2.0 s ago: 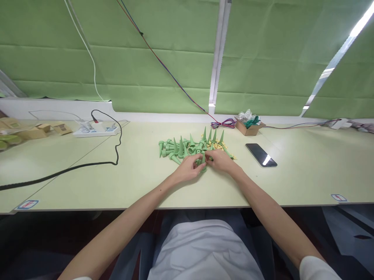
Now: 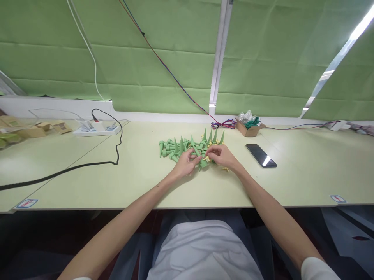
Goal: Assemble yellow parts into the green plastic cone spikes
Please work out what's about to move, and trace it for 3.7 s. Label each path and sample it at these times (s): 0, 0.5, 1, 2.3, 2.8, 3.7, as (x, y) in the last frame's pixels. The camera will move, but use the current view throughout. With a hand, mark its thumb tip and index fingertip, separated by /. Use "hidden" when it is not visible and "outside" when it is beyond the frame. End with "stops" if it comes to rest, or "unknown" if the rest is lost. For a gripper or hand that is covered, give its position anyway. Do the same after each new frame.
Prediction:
left hand: (205, 156)/(199, 157) (205, 155)/(196, 157) (204, 154)/(198, 155) (203, 155)/(198, 156) (203, 158)/(206, 152) (203, 154)/(198, 160)
right hand: (210, 155)/(207, 157) (208, 154)/(206, 156) (206, 154)/(204, 156) (202, 153)/(210, 163) (204, 150)/(210, 160) (205, 148)/(210, 157)

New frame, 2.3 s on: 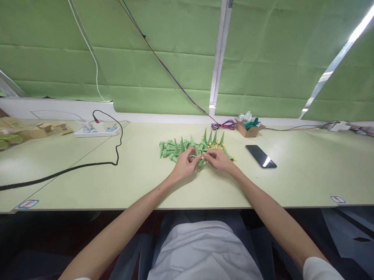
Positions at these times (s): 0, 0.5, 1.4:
left hand: (203, 155)/(198, 157) (203, 159)/(206, 153) (203, 155)/(198, 160)

